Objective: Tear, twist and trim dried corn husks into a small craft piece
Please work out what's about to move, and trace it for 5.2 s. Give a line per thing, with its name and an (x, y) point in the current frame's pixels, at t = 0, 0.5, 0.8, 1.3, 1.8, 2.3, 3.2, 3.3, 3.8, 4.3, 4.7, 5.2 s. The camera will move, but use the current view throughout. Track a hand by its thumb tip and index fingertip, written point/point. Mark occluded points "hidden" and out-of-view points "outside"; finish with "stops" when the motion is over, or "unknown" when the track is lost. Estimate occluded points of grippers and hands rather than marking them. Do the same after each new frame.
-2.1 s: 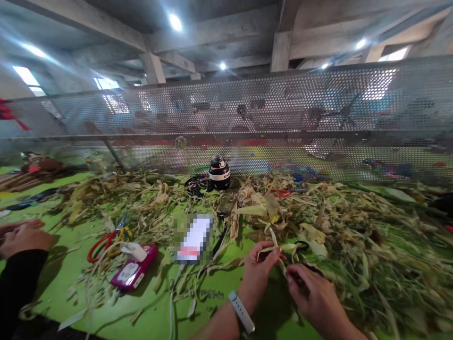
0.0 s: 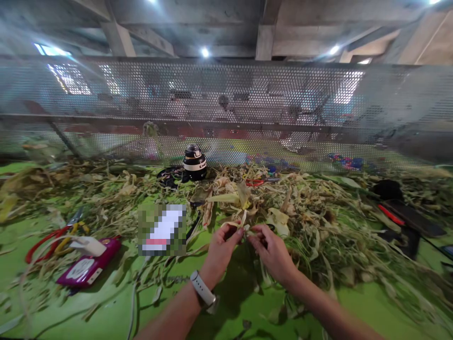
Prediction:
left hand: (246, 231)/(244, 227) (248, 241)/(249, 243) (247, 235)/(248, 231) (250, 238)/(249, 225) (250, 234)/(248, 227) (247, 232)/(245, 227) (249, 234)/(247, 228) (248, 233)/(246, 227) (251, 237)/(249, 229) (255, 243)/(251, 234) (255, 243)/(252, 235) (253, 241)/(251, 231)
right hand: (251, 237)/(250, 236) (253, 235)/(252, 238) (255, 232)/(255, 236) (253, 234)/(252, 236) (252, 235)/(251, 236) (250, 243)/(245, 241) (255, 230)/(256, 224) (257, 230)/(256, 227) (252, 233)/(253, 236) (252, 233)/(255, 233) (255, 235)/(256, 228) (252, 234)/(258, 236)

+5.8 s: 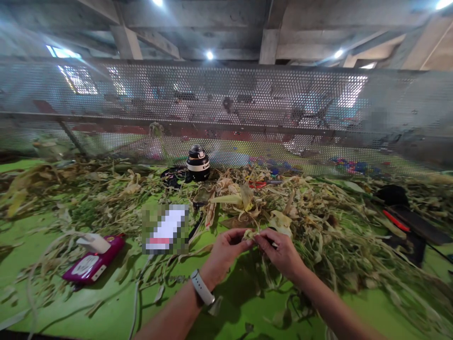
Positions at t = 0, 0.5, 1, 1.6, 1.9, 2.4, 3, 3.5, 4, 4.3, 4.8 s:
twisted corn husk strip piece: (251, 234) (253, 234) (254, 236) (252, 238) (251, 241) (254, 243) (249, 246) (248, 249) (251, 251) (257, 250) (253, 241)
left hand: (255, 244)/(252, 232) (255, 242)/(244, 236) (256, 244)/(251, 235) (254, 248)/(256, 238) (255, 248)/(257, 243) (254, 246)/(254, 243) (249, 236)/(248, 248) (250, 240)/(239, 257) (255, 245)/(251, 253) (258, 253)/(258, 257) (253, 237)/(250, 246)
right hand: (257, 237)/(256, 246) (258, 237)/(258, 246) (257, 238)/(262, 243) (254, 241)/(253, 237) (254, 240)/(254, 237) (261, 240)/(253, 237) (258, 246)/(251, 246) (256, 249)/(250, 243) (256, 248)/(247, 240) (267, 235)/(259, 233) (256, 240)/(262, 255)

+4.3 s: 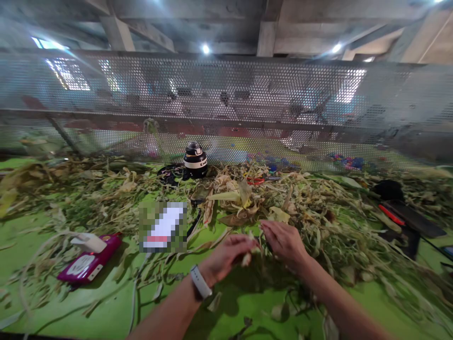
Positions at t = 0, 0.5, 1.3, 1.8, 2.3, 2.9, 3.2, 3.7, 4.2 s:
twisted corn husk strip piece: (255, 246) (251, 237) (253, 239) (254, 243) (249, 235) (244, 224) (246, 226) (244, 227) (254, 243)
left hand: (256, 249)/(256, 253) (251, 234)/(249, 243) (253, 241)/(250, 247) (257, 246)/(254, 253) (252, 237)/(247, 239) (246, 227)/(243, 225) (249, 231)/(250, 225) (249, 230)/(250, 225) (259, 250)/(260, 250)
right hand: (265, 231)/(258, 230) (254, 236)/(260, 251) (255, 236)/(260, 249) (256, 232)/(261, 244) (255, 237)/(256, 251) (265, 229)/(263, 232) (249, 240)/(244, 246) (246, 247)/(250, 257) (261, 231)/(265, 244)

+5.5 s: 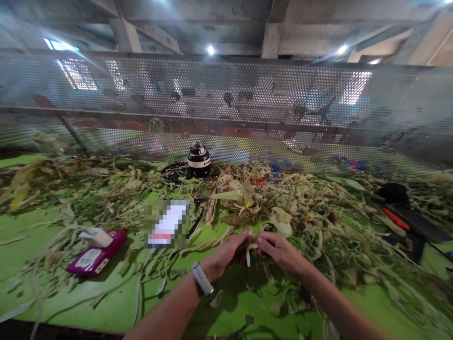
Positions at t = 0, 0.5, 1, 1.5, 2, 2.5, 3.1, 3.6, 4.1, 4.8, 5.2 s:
twisted corn husk strip piece: (251, 246) (253, 249) (249, 233) (250, 232) (248, 228) (250, 230) (252, 231) (251, 234) (257, 241) (252, 230) (251, 229)
left hand: (251, 232)/(253, 245) (257, 248)/(253, 261) (253, 231)/(253, 239) (249, 228)/(247, 238) (248, 228)/(249, 229) (252, 232)/(250, 228) (250, 230)/(249, 232) (252, 231)/(251, 233) unknown
right hand: (255, 240)/(262, 254) (259, 243)/(266, 256) (250, 243)/(257, 257) (252, 244)/(265, 257) (251, 240)/(255, 260) (248, 250)/(257, 263) (259, 234)/(266, 249) (254, 249)/(261, 262) (258, 233)/(266, 251) (259, 230)/(261, 240) (258, 232)/(258, 234)

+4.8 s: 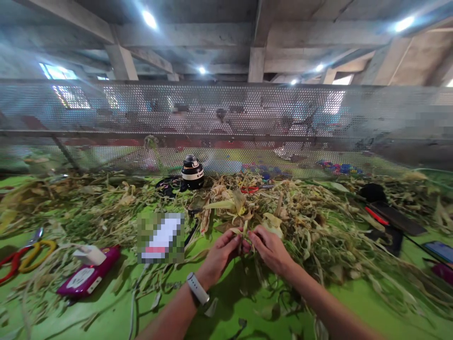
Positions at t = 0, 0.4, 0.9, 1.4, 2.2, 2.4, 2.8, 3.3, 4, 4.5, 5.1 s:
twisted corn husk strip piece: (243, 235) (243, 234) (242, 238) (240, 234) (238, 249) (240, 250) (235, 230) (237, 234) hidden hidden hidden
broad pale corn husk: (273, 224) (273, 224) (273, 224) (273, 224) (273, 224) (273, 224) (273, 224) (273, 224) (273, 224) (284, 211) (286, 209)
left hand: (243, 239)/(245, 233) (242, 239)/(241, 233) (243, 238)/(239, 236) (237, 236)/(239, 231) (235, 246)/(235, 247) (234, 250)/(233, 255) (230, 226)/(231, 220) (231, 232)/(230, 229) (236, 244)/(238, 242) (226, 231)/(228, 224) (230, 229)/(230, 222)
right hand: (250, 234)/(253, 244) (249, 237)/(250, 239) (247, 242)/(247, 249) (260, 226)/(255, 228) (262, 230)/(262, 236) (263, 232)/(264, 238) (258, 227)/(255, 229) (264, 228)/(263, 233) (277, 217)/(280, 211) (292, 205)/(292, 201) (293, 205)/(289, 204)

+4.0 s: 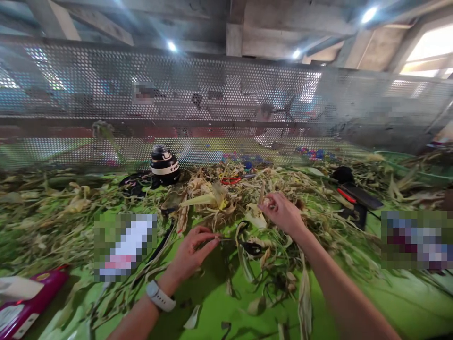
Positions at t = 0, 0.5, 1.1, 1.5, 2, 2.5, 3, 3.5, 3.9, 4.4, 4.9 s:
broad pale corn husk: (256, 216) (269, 201) (271, 199) hidden hidden hidden hidden hidden hidden hidden hidden
pointed light green corn husk leaf: hidden hidden (251, 229) (251, 229) (257, 209) (234, 217) (238, 224) (234, 229) (243, 214) (235, 222) (257, 201)
left hand: (218, 243)/(221, 239) (206, 230)/(208, 221) (210, 227)/(210, 219) (206, 228)/(206, 221) (211, 219)/(212, 212) (238, 224)/(235, 223) (233, 223)/(231, 222) (235, 227)/(229, 230) (210, 209)/(208, 214) (238, 233)/(231, 240) (227, 224)/(224, 229)
right hand: (261, 207)/(263, 201) (275, 194)/(275, 190) (276, 194)/(272, 193) (259, 211)/(258, 203) (257, 212)/(256, 214) (238, 231)/(239, 230) (237, 227)/(242, 231) (235, 230)/(240, 233) (245, 217)/(249, 222) (238, 225)/(241, 231) (259, 202)/(261, 209)

